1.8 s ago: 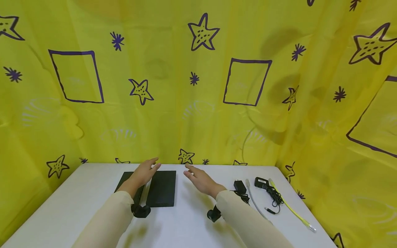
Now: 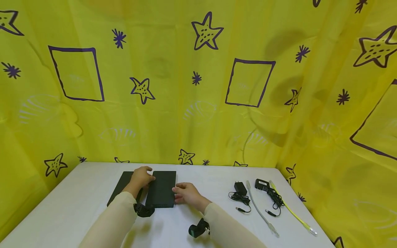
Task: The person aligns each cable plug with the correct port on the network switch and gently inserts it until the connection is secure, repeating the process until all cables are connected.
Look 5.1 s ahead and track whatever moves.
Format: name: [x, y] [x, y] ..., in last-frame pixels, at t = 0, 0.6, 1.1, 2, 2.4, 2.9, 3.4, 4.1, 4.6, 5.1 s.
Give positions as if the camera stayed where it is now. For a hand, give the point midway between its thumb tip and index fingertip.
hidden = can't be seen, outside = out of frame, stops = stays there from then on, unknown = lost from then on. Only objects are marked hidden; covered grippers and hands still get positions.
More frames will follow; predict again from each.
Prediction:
black network switch: [162, 189] [162, 189] [162, 188] [170, 189] [172, 189] [177, 190] [182, 190] [183, 191] [186, 191] [189, 192]
left hand: [155, 175] [155, 177] [155, 178] [162, 179] [164, 179] [169, 179] [173, 180] [175, 180] [177, 181] [180, 181]
right hand: [176, 188] [176, 193] [176, 192] [184, 192] [187, 193] [192, 193] [196, 194] [198, 195] [200, 195] [203, 195]

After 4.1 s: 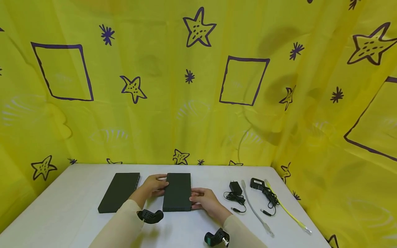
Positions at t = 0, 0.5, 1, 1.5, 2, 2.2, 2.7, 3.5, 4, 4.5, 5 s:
left hand: [169, 181] [171, 182] [174, 182] [175, 175] [175, 177] [174, 178] [170, 180] [167, 182] [174, 176] [176, 178] [172, 179]
right hand: [193, 196] [194, 196] [198, 196] [198, 201] [199, 200] [200, 199] [203, 195] [205, 190] [203, 197] [202, 199] [203, 195]

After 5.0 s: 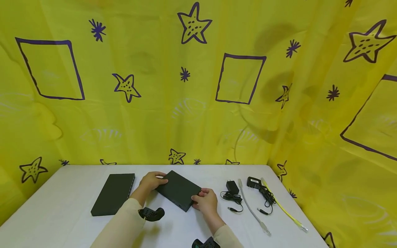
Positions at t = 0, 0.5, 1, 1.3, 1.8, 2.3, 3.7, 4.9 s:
left hand: [168, 179] [166, 182] [164, 184] [164, 186] [164, 187] [163, 183] [168, 183] [168, 184]
right hand: [199, 195] [201, 191] [201, 189] [201, 188] [202, 186] [202, 189] [206, 190] [225, 198]

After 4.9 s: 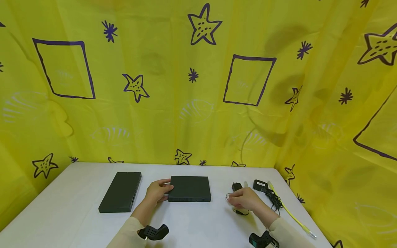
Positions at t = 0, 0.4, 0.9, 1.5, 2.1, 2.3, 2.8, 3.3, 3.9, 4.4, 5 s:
black power adapter with cord: [236, 188] [236, 188] [236, 188] [235, 197] [234, 196] [234, 196] [236, 190] [236, 189] [237, 192] stops
right hand: [231, 200] [238, 207] [239, 212] [240, 214] [240, 214] [238, 213] [233, 212] [225, 211] [220, 213] [215, 211] [212, 211]

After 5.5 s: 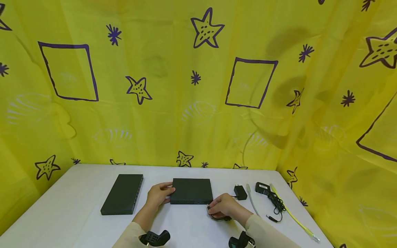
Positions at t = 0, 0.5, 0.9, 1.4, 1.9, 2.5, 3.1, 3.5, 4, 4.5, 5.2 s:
black power adapter with cord: [239, 195] [239, 195] [239, 195] [238, 195] [238, 195] [238, 195] [238, 194] [239, 195] [239, 194] [239, 194] [228, 205]
right hand: [212, 212] [211, 212] [211, 212] [210, 210] [209, 210] [213, 206] [212, 204] [212, 204] [212, 203] [213, 203] [214, 196]

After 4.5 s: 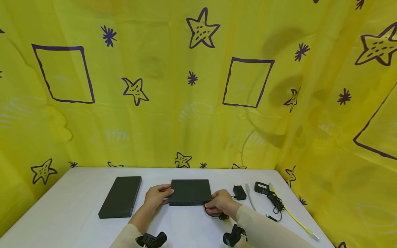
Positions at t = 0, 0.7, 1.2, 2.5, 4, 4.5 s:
black power adapter with cord: [238, 194] [227, 206] stops
right hand: [212, 203] [213, 196] [224, 183] [244, 183] [245, 192] [244, 192]

